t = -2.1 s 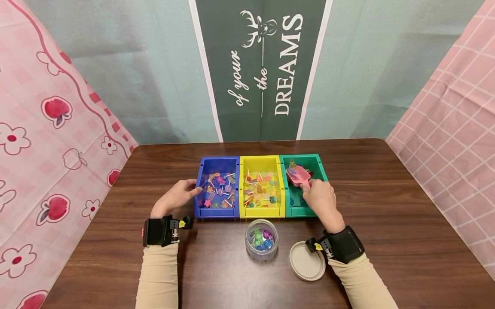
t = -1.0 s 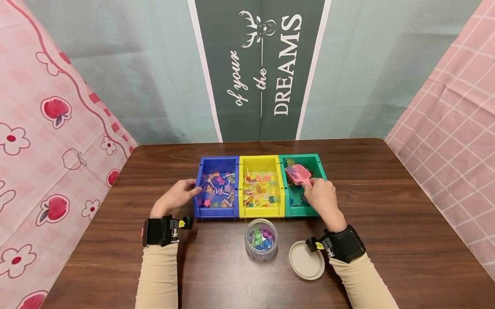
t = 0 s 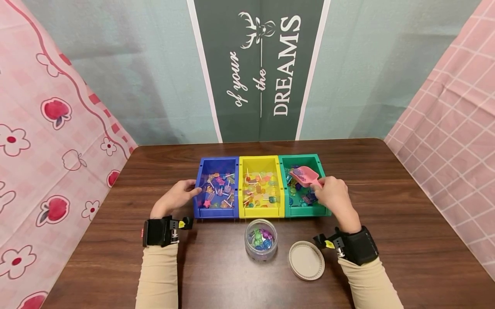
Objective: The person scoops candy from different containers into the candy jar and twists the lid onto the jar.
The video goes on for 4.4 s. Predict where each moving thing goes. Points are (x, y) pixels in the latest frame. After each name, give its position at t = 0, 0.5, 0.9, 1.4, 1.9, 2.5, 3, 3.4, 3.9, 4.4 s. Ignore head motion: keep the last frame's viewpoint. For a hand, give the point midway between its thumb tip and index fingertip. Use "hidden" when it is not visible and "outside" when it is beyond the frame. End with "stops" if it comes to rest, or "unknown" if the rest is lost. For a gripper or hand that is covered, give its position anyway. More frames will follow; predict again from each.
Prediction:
pink plastic scoop: (306, 177) (309, 177) (313, 177) (308, 181) (302, 190) (290, 214) (287, 222) stops
right hand: (321, 186) (324, 187) (330, 187) (329, 193) (325, 203) (313, 221) (308, 228) (305, 226) stops

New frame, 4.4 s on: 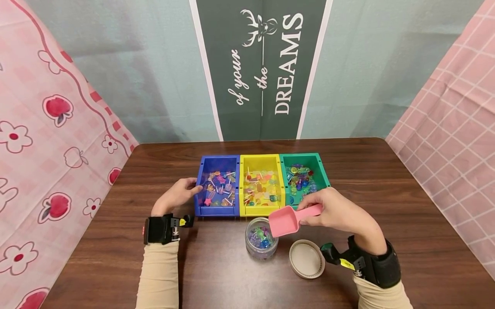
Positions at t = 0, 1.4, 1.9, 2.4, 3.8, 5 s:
pink plastic scoop: (286, 221) (314, 197) (309, 194) (305, 195) (301, 186) (300, 181)
right hand: (306, 223) (335, 198) (328, 195) (321, 199) (315, 198) (313, 196)

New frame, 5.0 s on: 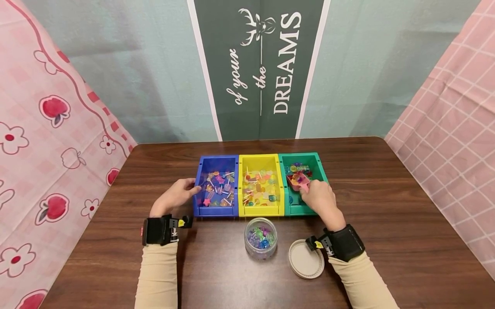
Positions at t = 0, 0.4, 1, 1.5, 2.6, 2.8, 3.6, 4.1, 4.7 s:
pink plastic scoop: (299, 181) (300, 181) (303, 177) (304, 176) (305, 174) (305, 174) (301, 178) (298, 185) (293, 200)
right hand: (312, 196) (314, 194) (318, 185) (319, 185) (324, 184) (324, 184) (323, 186) (321, 194) (317, 207)

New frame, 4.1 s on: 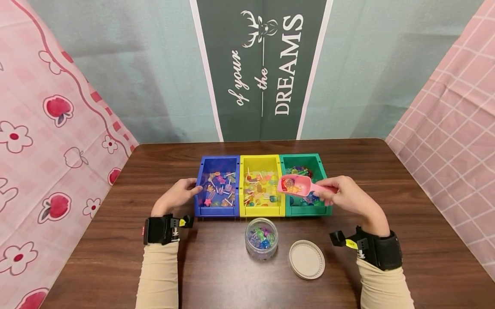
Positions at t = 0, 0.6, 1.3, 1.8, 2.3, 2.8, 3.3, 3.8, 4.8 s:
pink plastic scoop: (299, 185) (294, 201) (288, 220) (286, 221) (286, 221) (287, 220) (291, 217) (298, 211) (310, 201)
right hand: (322, 195) (318, 208) (313, 224) (308, 223) (307, 221) (308, 221) (313, 218) (321, 212) (332, 204)

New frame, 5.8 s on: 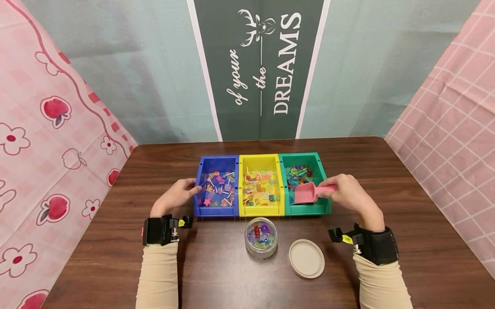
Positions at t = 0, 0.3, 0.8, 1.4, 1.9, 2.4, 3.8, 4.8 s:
pink plastic scoop: (307, 193) (306, 193) (302, 194) (302, 192) (303, 190) (300, 188) (298, 183) (300, 181)
right hand: (324, 193) (324, 193) (320, 194) (320, 192) (320, 197) (314, 199) (309, 198) (313, 190)

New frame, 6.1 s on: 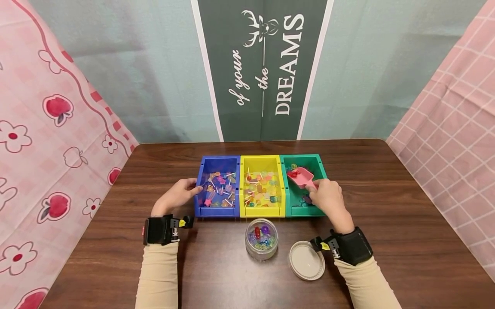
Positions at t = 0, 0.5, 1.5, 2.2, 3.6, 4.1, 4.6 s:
pink plastic scoop: (302, 178) (305, 175) (305, 172) (294, 186) (285, 219) stops
right hand: (316, 186) (320, 184) (324, 185) (317, 198) (309, 227) stops

